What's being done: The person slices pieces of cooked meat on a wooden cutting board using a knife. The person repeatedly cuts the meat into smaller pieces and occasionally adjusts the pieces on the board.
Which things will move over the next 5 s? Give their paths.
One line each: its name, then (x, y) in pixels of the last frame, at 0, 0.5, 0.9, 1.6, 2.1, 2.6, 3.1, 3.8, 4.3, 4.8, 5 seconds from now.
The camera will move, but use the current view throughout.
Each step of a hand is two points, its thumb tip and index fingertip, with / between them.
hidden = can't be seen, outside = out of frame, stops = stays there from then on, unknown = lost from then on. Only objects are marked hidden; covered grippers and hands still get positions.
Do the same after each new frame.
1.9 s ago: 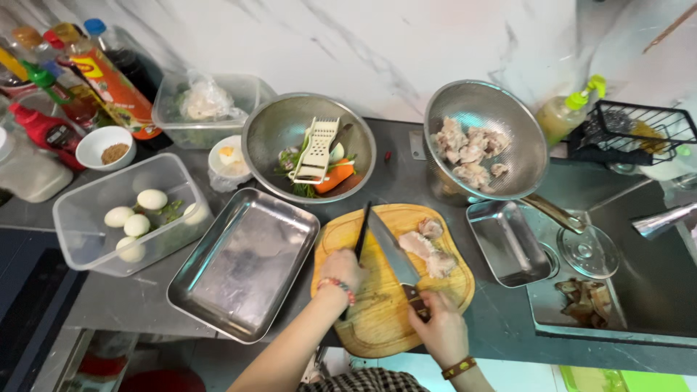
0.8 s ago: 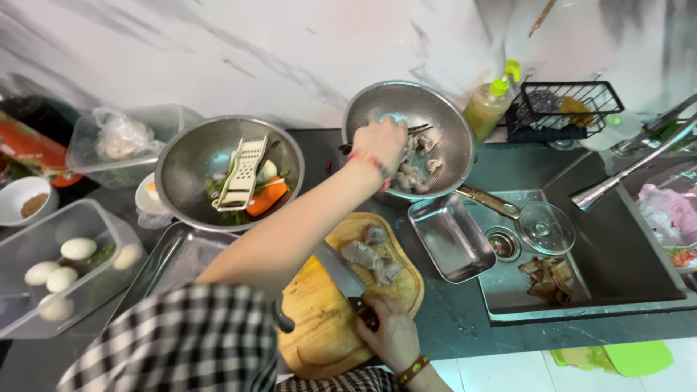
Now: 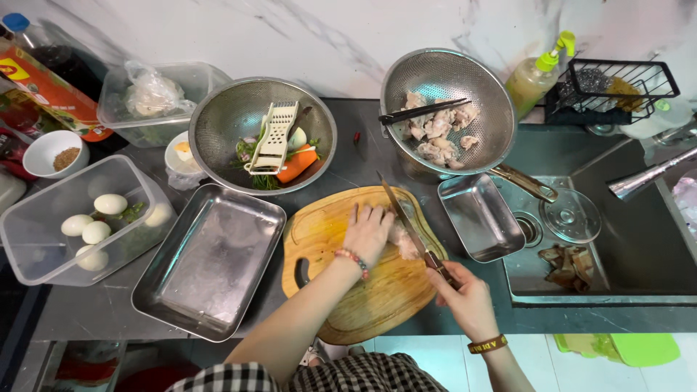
kitchen knife with dark handle: (412, 231) (396, 239) (370, 255) (357, 235) (363, 242) (366, 243) (379, 261) (379, 264) (377, 262) stops
chunk of cooked meat: (394, 231) (351, 246) (347, 248) (349, 252) (350, 251) (354, 265) (343, 257) (352, 256) stops
chunk of cooked meat: (409, 248) (379, 240) (372, 232) stops
left hand: (377, 240)/(390, 218) (359, 260)/(344, 235) (353, 260)/(342, 245) (354, 259)/(344, 244) (350, 256)/(344, 243) (353, 272)/(349, 255) (339, 269)/(340, 240) (345, 263)/(347, 237) (340, 261)/(343, 236) (360, 274)/(348, 236) (354, 271)/(347, 242)
right hand: (429, 273)/(433, 268) (414, 283)/(415, 273) (393, 299)/(392, 286) (371, 279)/(378, 273) (373, 283)/(380, 281) (380, 283)/(387, 281) (394, 297)/(402, 289) stops

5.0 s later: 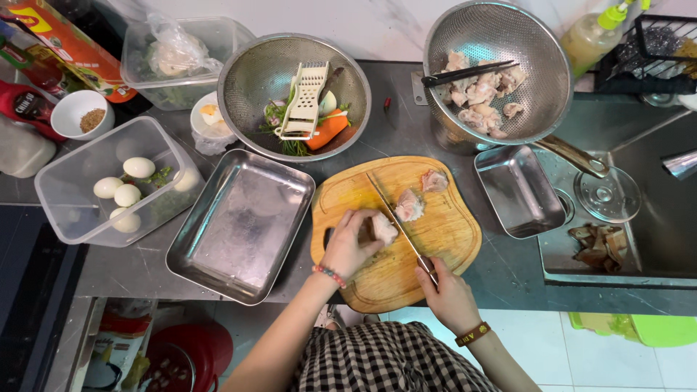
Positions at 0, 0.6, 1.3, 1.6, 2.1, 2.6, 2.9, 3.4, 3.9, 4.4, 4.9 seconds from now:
kitchen knife with dark handle: (404, 231) (404, 234) (411, 229) (421, 219) (415, 224) (402, 240) (404, 252) (395, 246) (407, 259) (393, 241) (376, 218)
chunk of cooked meat: (408, 205) (408, 205) (408, 205) (424, 201) (420, 211) stops
left hand: (382, 244)/(377, 214) (380, 253)/(379, 228) (378, 229)/(379, 211) (382, 228)/(381, 207) (385, 244)/(382, 225) (386, 240)/(377, 223) (383, 237)/(377, 225) (382, 233)/(376, 223) (382, 230)/(379, 221) (381, 233)/(376, 223) (378, 239)/(374, 228)
right hand: (418, 272)/(425, 263) (418, 272)/(422, 265) (426, 266)/(430, 259) (434, 258)/(438, 255) (430, 261)/(427, 262) (429, 275)/(425, 277) (427, 288)/(431, 282) (417, 287)/(424, 281) (432, 299)/(436, 293) (411, 277)/(412, 267) (392, 252)/(395, 256)

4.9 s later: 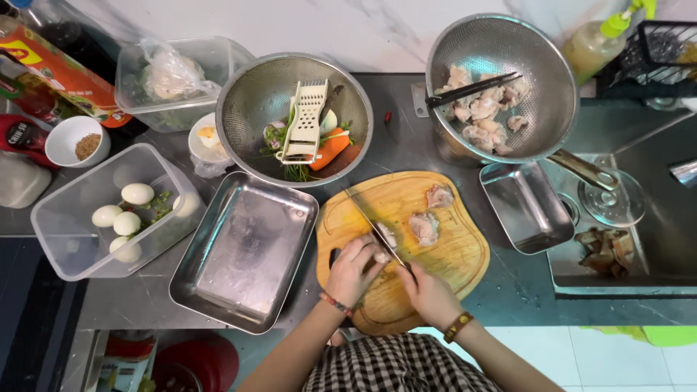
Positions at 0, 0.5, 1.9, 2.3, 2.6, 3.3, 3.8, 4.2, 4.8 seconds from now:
kitchen knife with dark handle: (381, 236) (408, 245) (374, 245) (403, 255) (400, 269) (401, 255) (376, 251) (393, 267) (399, 266)
chunk of cooked meat: (382, 240) (368, 252) (380, 249) (375, 251) (374, 251) (374, 253) (371, 252) (372, 254) (404, 273)
left hand: (385, 260)/(381, 250) (369, 260)/(363, 244) (384, 262)/(384, 255) (384, 261)/(384, 253) (383, 262)/(381, 256) (383, 262)/(377, 256) (381, 260)/(377, 258) (381, 261)/(376, 259) (401, 285)/(391, 287)
right hand: (399, 272)/(403, 274) (431, 278)/(430, 292) (398, 275)/(410, 277) (433, 295)/(431, 299) (426, 309)/(430, 300) (428, 292)/(424, 289) (398, 282)/(403, 277) (416, 305)/(422, 294) (424, 296)/(428, 309)

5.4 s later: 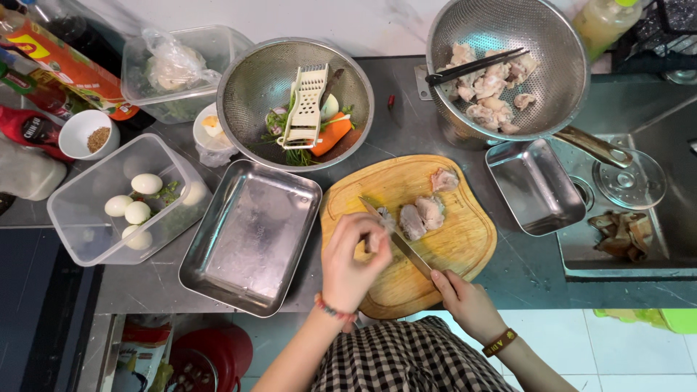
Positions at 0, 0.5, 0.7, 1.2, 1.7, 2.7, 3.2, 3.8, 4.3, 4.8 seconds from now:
kitchen knife with dark handle: (406, 247) (407, 245) (406, 247) (405, 246) (405, 247) (425, 242) (410, 257) (406, 264) (383, 240) (376, 236)
left hand: (386, 236)/(383, 233) (385, 254)/(366, 230) (386, 252)/(373, 235) (384, 257)/(376, 237) (376, 245)/(376, 243) (369, 245)/(367, 242) (372, 246)/(370, 239) (384, 251)/(370, 242) (376, 245)/(369, 233) (371, 245)/(368, 236)
right hand: (434, 275)/(442, 295) (433, 273)/(440, 292) (432, 275)/(437, 293) (430, 278)/(435, 290) (430, 277)/(439, 293) (453, 277)/(453, 298) (439, 290)/(437, 302) (437, 303)/(442, 291) (412, 276)/(415, 268) (403, 268)/(409, 262)

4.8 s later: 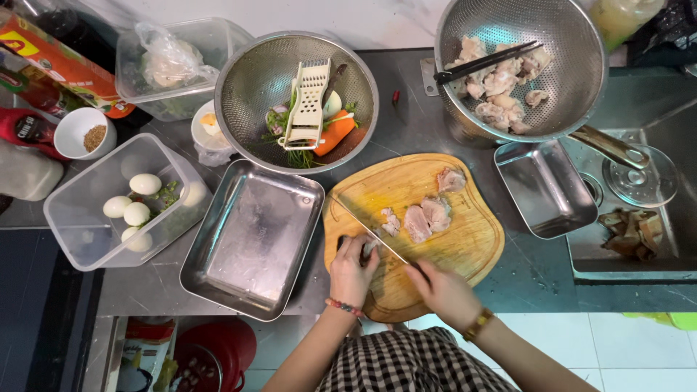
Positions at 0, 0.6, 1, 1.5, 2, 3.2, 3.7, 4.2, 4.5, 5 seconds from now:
kitchen knife with dark handle: (379, 238) (387, 253) (403, 262) (384, 246) (413, 268) (388, 245) (404, 260) (406, 270) (396, 263) (405, 271)
right hand: (407, 272)/(412, 264) (415, 291)/(421, 276) (430, 295)/(430, 290) (411, 281)/(418, 275) (443, 309)/(445, 302) (415, 282)/(421, 281) (433, 295)/(433, 300) (436, 312)/(442, 299) (425, 303)/(427, 294) (435, 316)/(442, 306)

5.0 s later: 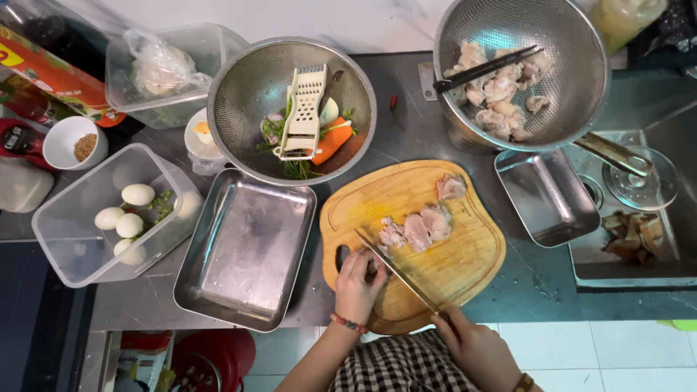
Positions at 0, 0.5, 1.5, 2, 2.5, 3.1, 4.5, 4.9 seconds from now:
kitchen knife with dark handle: (405, 280) (411, 269) (387, 260) (400, 272) (410, 264) (405, 275) (416, 272) (389, 259)
right hand: (435, 326)/(442, 315) (439, 306)/(440, 316) (415, 300)/(420, 290) (426, 312)/(429, 290) (435, 298)/(430, 293) (435, 317)/(443, 304) (436, 303)/(442, 306) (412, 289)/(419, 290)

